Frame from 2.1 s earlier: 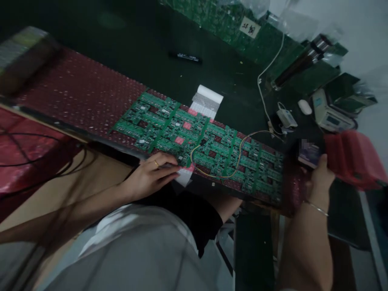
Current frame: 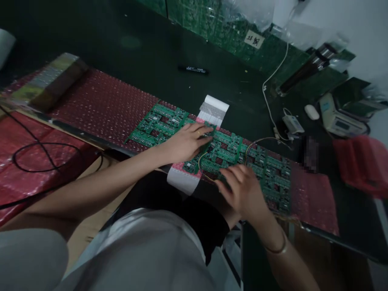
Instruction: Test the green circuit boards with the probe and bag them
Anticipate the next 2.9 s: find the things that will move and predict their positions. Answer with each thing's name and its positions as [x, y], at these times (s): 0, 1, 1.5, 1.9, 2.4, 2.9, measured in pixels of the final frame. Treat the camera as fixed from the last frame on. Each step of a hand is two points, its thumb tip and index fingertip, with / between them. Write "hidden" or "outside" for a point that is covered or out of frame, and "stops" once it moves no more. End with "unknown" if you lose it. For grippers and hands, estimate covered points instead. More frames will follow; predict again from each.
thin wired test probe: [219, 179] [357, 190] [332, 163] [319, 162] [315, 160] [315, 159]
left hand: [200, 145]/[209, 142] [281, 209]/[284, 199] [267, 207]/[278, 193] [267, 208]/[276, 193] [265, 209]/[275, 193] [264, 204]/[274, 193]
right hand: [220, 179]/[222, 172] outside/[368, 192] [324, 164]/[318, 162] [293, 155]/[290, 158] [291, 155]/[288, 159] [290, 154]/[288, 154]

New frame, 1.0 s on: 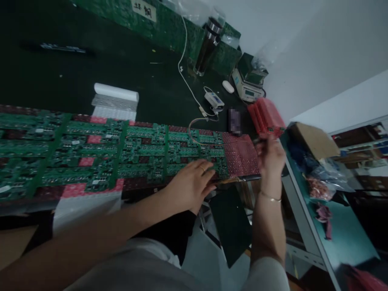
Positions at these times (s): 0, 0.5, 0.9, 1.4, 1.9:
thin wired test probe: [257, 141] [244, 127] [237, 129] [234, 129] [233, 128]
right hand: [272, 137]/[260, 140] [237, 130]/[235, 130] [218, 130]/[218, 134] [216, 131]/[217, 135] [215, 130]/[216, 131]

